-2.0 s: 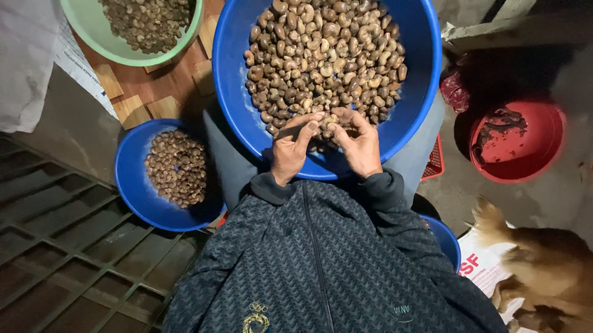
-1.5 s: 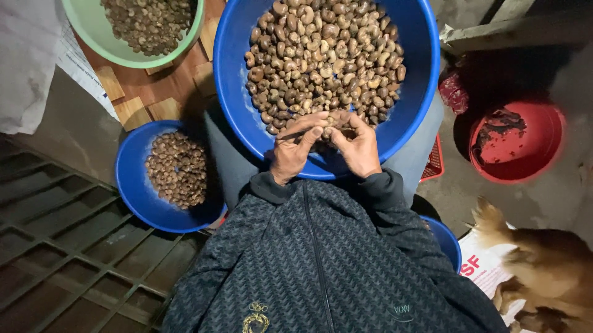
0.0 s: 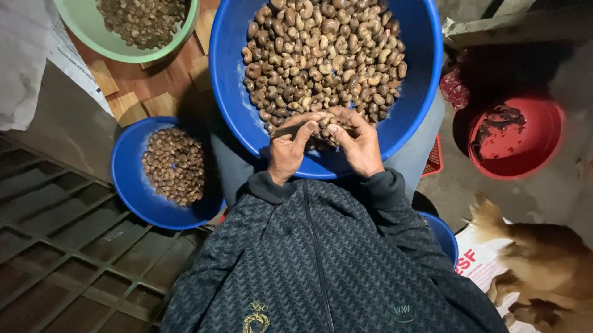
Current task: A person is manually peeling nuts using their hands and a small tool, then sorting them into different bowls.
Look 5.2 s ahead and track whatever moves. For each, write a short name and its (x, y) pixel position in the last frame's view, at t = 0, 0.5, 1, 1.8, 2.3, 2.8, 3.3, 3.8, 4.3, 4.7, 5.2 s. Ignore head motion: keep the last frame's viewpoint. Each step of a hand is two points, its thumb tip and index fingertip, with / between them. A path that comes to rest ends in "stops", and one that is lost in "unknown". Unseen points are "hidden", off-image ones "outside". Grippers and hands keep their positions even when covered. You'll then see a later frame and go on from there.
small dark peeling knife: (288, 131) (291, 135) (291, 136) (291, 136) (291, 136) (288, 132) (297, 126) (300, 126) (289, 128) (276, 125) (281, 121)
brown cashew nut: (326, 124) (332, 120) (331, 121) (329, 127) (328, 129) (351, 118) hidden hidden hidden hidden hidden
left hand: (313, 123)/(320, 118) (317, 126)/(323, 121) (318, 127)/(322, 121) (320, 127)/(325, 122) (324, 128)/(327, 124) (311, 121)/(319, 116) (312, 120)/(320, 115) (316, 123)/(321, 116) (309, 122)/(315, 115) (286, 114)/(295, 102) (293, 118)/(299, 102)
right hand: (331, 128)/(331, 110) (338, 124)/(334, 108) (337, 125)/(333, 108) (328, 130)/(331, 114) (327, 131)/(328, 116) (358, 117)/(355, 108) (457, 161)/(448, 168) (533, 246)/(507, 253) (427, 101)/(434, 87) (332, 96)/(326, 75) (323, 80)/(324, 72)

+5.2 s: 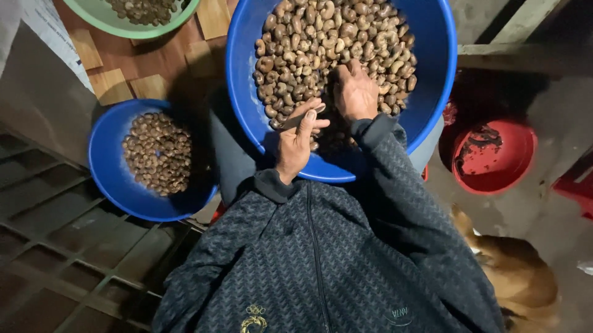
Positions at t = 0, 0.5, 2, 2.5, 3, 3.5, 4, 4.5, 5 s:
small dark peeling knife: (298, 118) (309, 130) (306, 131) (307, 130) stops
brown cashew nut: hidden (341, 117) (339, 129) (342, 129) (343, 128) (346, 128) (347, 126) stops
left hand: (312, 117)/(318, 101) (325, 123)/(337, 112) (328, 124)/(339, 122) (326, 125)/(337, 119) (332, 129)/(340, 125) (334, 128)/(342, 123) (336, 128)/(347, 120) (335, 127)/(345, 120) (334, 128)/(341, 121)
right hand: (338, 81)/(341, 74) (352, 117)/(347, 105) (341, 135)/(341, 118) (345, 133)/(344, 117) (349, 133)/(345, 115) (346, 133)/(349, 116) (347, 131)/(353, 118) (347, 129)/(350, 116) (350, 127)/(345, 117)

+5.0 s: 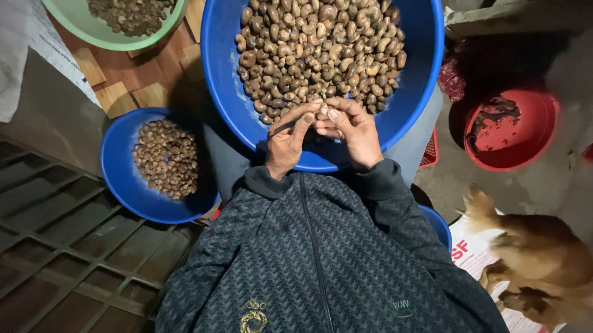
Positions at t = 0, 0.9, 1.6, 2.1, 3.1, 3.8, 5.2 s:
small dark peeling knife: (288, 125) (290, 126) (288, 121) (289, 120) (287, 122) (279, 112) (275, 111)
brown cashew nut: (325, 110) (327, 110) (326, 112) (326, 109) (327, 106) (342, 106) hidden
left hand: (312, 115)/(319, 107) (317, 116)/(324, 108) (309, 114)/(318, 109) (313, 116)/(321, 110) (310, 112)/(319, 106) (293, 103)/(302, 97) (290, 103)/(301, 95)
right hand: (334, 112)/(330, 102) (326, 115)/(323, 104) (324, 119)/(324, 101) (329, 118)/(326, 100) (326, 116)/(329, 101) (346, 106)/(343, 96) (333, 98)/(332, 90)

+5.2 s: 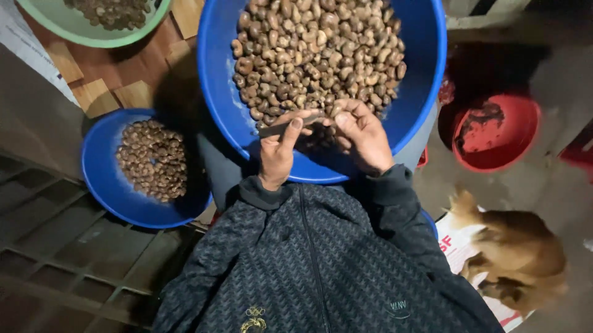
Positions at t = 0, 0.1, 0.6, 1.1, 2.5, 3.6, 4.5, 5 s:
small dark peeling knife: (282, 128) (285, 131) (292, 135) (292, 135) (292, 138) (292, 137) (289, 140) (289, 141)
brown cashew nut: (334, 115) (332, 121) (329, 127) stops
left hand: (298, 120)/(308, 111) (302, 121)/(313, 115) (313, 126)/(323, 120) (315, 127)/(324, 120) (318, 129)/(327, 124) (313, 129)/(324, 125) stops
right hand: (339, 114)/(338, 105) (337, 123)/(338, 113) (333, 130)/(332, 119) (332, 131)/(335, 121) (336, 131)/(333, 122) (327, 134)/(333, 115) (333, 137)/(329, 115) (334, 133)/(325, 118)

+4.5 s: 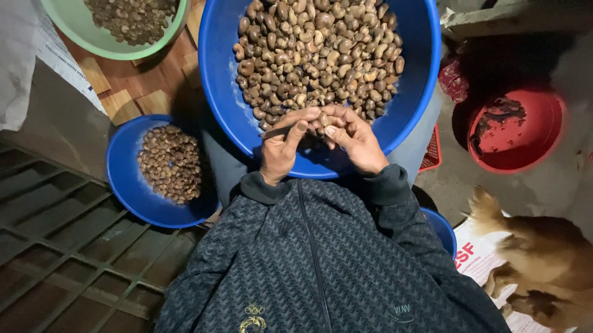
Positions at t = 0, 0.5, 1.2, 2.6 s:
right hand: (328, 129)/(324, 108) (328, 125)/(320, 110) (330, 129)/(323, 113) (515, 244)/(496, 228)

